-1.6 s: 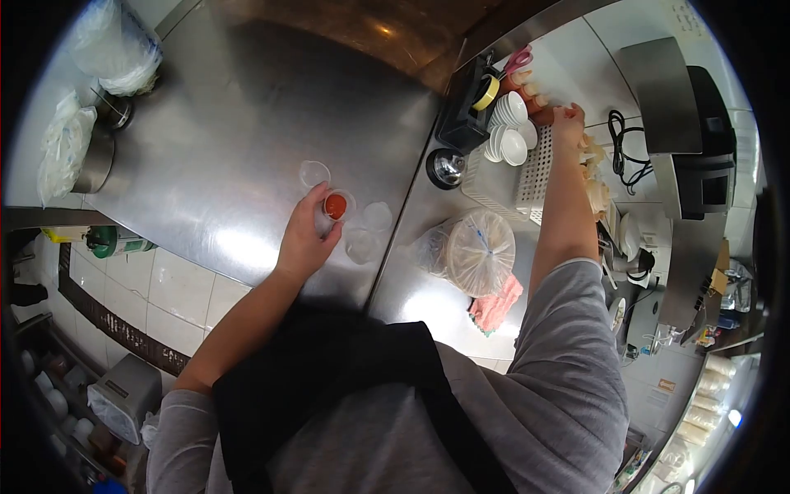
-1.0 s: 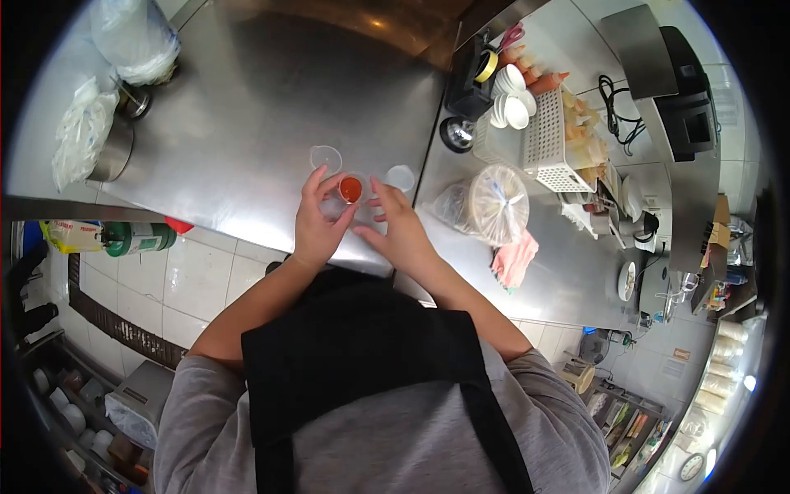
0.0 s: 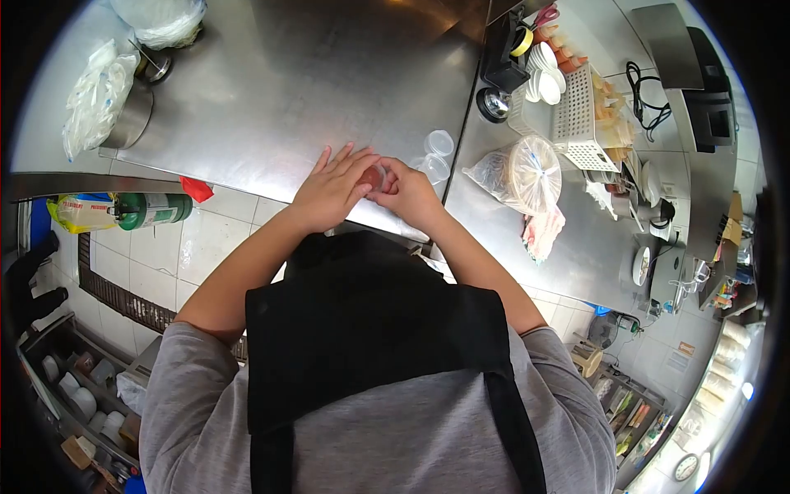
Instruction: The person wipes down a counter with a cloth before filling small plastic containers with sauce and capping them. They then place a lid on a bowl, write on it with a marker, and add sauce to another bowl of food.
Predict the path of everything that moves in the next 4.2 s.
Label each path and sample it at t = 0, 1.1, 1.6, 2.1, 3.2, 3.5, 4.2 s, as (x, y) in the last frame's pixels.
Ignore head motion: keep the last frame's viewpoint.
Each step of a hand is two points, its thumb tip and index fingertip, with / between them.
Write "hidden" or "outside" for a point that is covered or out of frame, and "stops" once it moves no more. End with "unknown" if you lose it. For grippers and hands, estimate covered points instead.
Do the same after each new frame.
clear hinged cup of orange sauce: (374, 178) (375, 172) hidden hidden (379, 138) stops
large squeeze bottle of red sauce: hidden hidden hidden (608, 100) (618, 200) (496, 168) (485, 180)
left hand: (366, 185)/(373, 154) (377, 185)/(382, 145) (403, 165)/(417, 128) (399, 159)/(407, 123) (450, 187)/(448, 139) (442, 178)/(443, 142) (443, 181)/(442, 148)
right hand: (371, 198)/(378, 168) (385, 183)/(408, 148) (613, 91)/(616, 94) (599, 88)/(603, 91) (624, 202)/(612, 187) (489, 189)/(512, 167) (476, 195)/(506, 189)

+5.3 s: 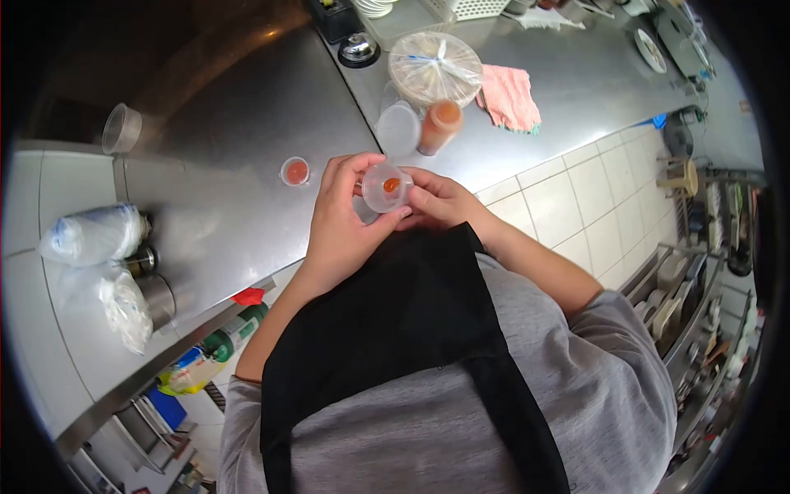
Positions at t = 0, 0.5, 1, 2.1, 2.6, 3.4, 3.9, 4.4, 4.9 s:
clear hinged cup for dark red sauce: (386, 186) (378, 191) (372, 194) (364, 208) (363, 191) (363, 203) (364, 202) (368, 213) (373, 216)
left hand: (394, 211)/(378, 160) (382, 216)/(368, 168) (375, 217)/(364, 174) (360, 192)/(359, 186) (363, 191)/(353, 167) (368, 201)/(369, 174) (366, 200)/(364, 180) (366, 203)/(364, 191) (369, 200)/(368, 193)
right hand: (410, 192)/(396, 174) (396, 196)/(374, 182) (389, 202)/(367, 185) (385, 190)/(356, 192) (380, 192)/(357, 178) (379, 195)/(363, 176) (378, 190)/(359, 178) (385, 195)/(360, 191) (388, 195)/(365, 199)

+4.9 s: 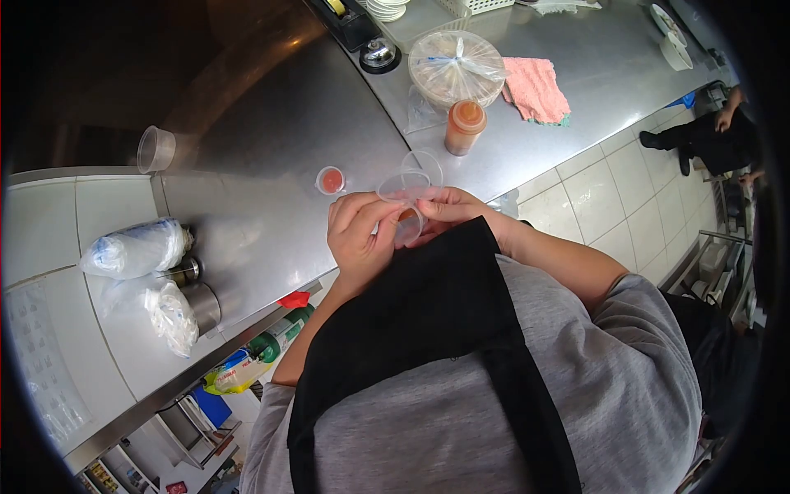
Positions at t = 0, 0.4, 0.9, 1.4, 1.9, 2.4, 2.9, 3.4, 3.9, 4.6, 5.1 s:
clear hinged cup for dark red sauce: (405, 222) (409, 219) (419, 194) (448, 218) (515, 191) (581, 169) (604, 173) (592, 189) (585, 203) (564, 199) (567, 198)
left hand: (399, 208)/(397, 202) (402, 205)/(400, 201) (407, 181)/(403, 180) (440, 198)/(436, 196) (510, 172)/(506, 168) (578, 153)/(572, 150) (605, 163)/(591, 166) (588, 178)/(569, 188) (584, 193)/(561, 202) (558, 202)/(539, 206) (586, 216)/(562, 185)
right hand: (418, 202)/(397, 207) (422, 196)/(398, 204) (433, 163)/(416, 180) (467, 190)/(450, 202) (530, 167)/(520, 167) (593, 151)/(581, 153) (617, 158)/(603, 157) (612, 171)/(592, 168) (608, 183)/(581, 179) (578, 173)/(559, 186) (581, 168)/(562, 186)

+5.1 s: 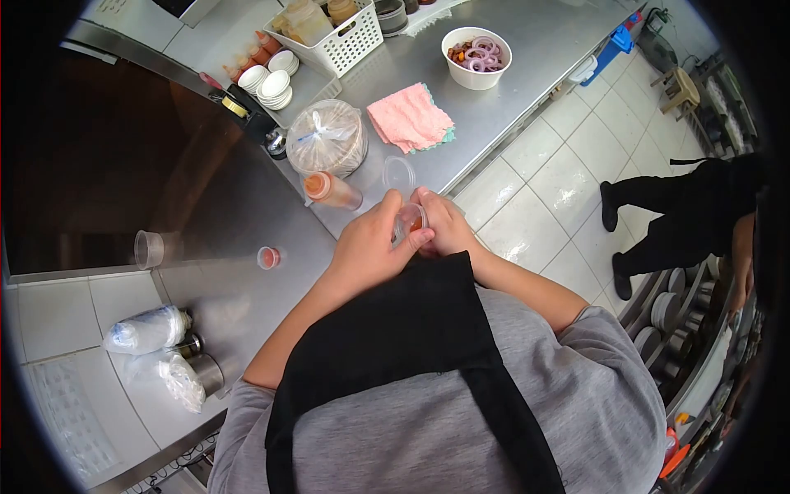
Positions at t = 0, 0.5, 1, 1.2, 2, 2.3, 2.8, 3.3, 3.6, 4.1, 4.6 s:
clear hinged cup for dark red sauce: (411, 224) (417, 208) (421, 204) (422, 202) (425, 216) (430, 207) (427, 219) (425, 225) (424, 224) (418, 233) (424, 237)
left hand: (430, 235)/(400, 214) (420, 207)/(407, 191) (429, 207)/(423, 212) (428, 206)/(423, 209) (434, 247)/(433, 195) (435, 229)/(432, 189) (420, 207)/(423, 203) (421, 209)/(425, 203) (420, 207)/(418, 201) (417, 215)/(410, 209) (421, 228)/(409, 223)
right hand: (423, 187)/(410, 213) (435, 183)/(423, 193) (441, 185)/(428, 185) (443, 185)/(429, 186) (427, 178)/(409, 210) (430, 169)/(422, 218) (421, 184)/(411, 224) (420, 190)/(411, 224) (418, 188)/(410, 225) (416, 196)/(402, 226) (421, 208)/(405, 230)

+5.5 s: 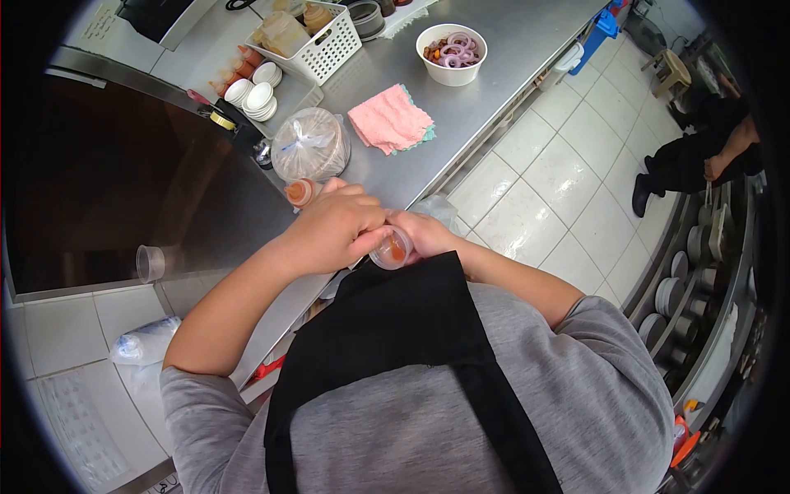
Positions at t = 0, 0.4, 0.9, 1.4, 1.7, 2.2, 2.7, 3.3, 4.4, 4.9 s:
clear hinged cup for dark red sauce: (391, 248) (385, 258) (377, 261) (366, 248) (293, 234) (301, 279) (302, 270) (294, 259) stops
empty clear hinged cup: hidden hidden hidden hidden (412, 172) (342, 78) stops
large squeeze bottle of red sauce: (304, 193) (304, 193) (304, 193) (304, 193) (304, 193) (304, 193) (285, 225) (271, 247) (282, 220) (200, 97)
left hand: (385, 235)/(367, 236) (372, 249)/(363, 241) (364, 253)/(356, 247) (350, 237)/(338, 234) (279, 230)/(268, 237) (288, 274)/(296, 281) (286, 265)/(298, 272) (278, 256)/(289, 251) (282, 251)/(291, 248) (290, 282)/(267, 260)
right hand: (387, 208)/(374, 232) (366, 232)/(365, 252) (360, 234)/(363, 256) (362, 209)/(360, 237) (390, 138)/(385, 158) (344, 191)/(341, 161) (310, 223)/(283, 206) (281, 231)/(271, 230) (292, 233)/(286, 206) (203, 110)/(186, 92)

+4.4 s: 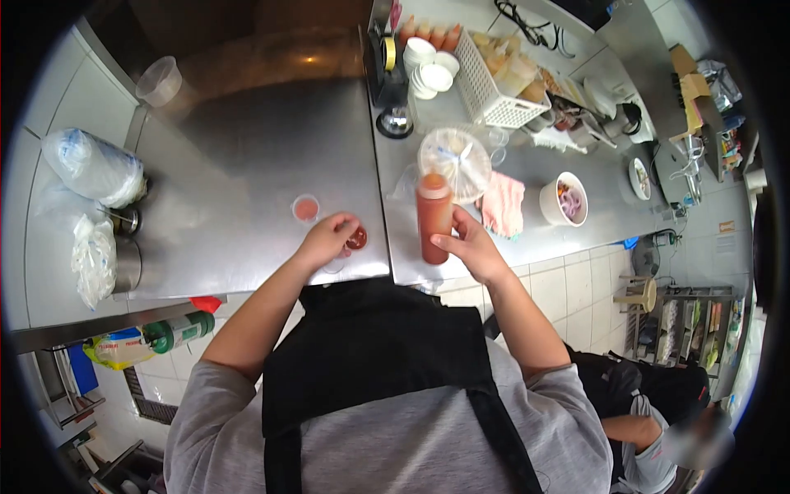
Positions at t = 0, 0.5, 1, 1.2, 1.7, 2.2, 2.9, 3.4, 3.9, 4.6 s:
large squeeze bottle of red sauce: (434, 220) (480, 54) (496, 34) hidden hidden hidden hidden hidden hidden hidden
left hand: (356, 221)/(359, 223) (351, 259)/(337, 217) (345, 268)/(328, 230) (342, 267)/(327, 232) (342, 252)/(326, 224) (356, 248)/(352, 218) (355, 251)/(344, 216) (332, 269)/(318, 234) (125, 221)/(119, 205) (42, 186)/(38, 198)
right hand: (432, 237)/(433, 207) (465, 61)/(476, 34) (492, 27)/(504, 20) (467, 25)/(481, 17) (357, 257)/(344, 224) (358, 228)/(353, 228) (357, 241)/(354, 232) (344, 247)/(329, 225) (293, 231)/(289, 222) (315, 232)/(316, 223)

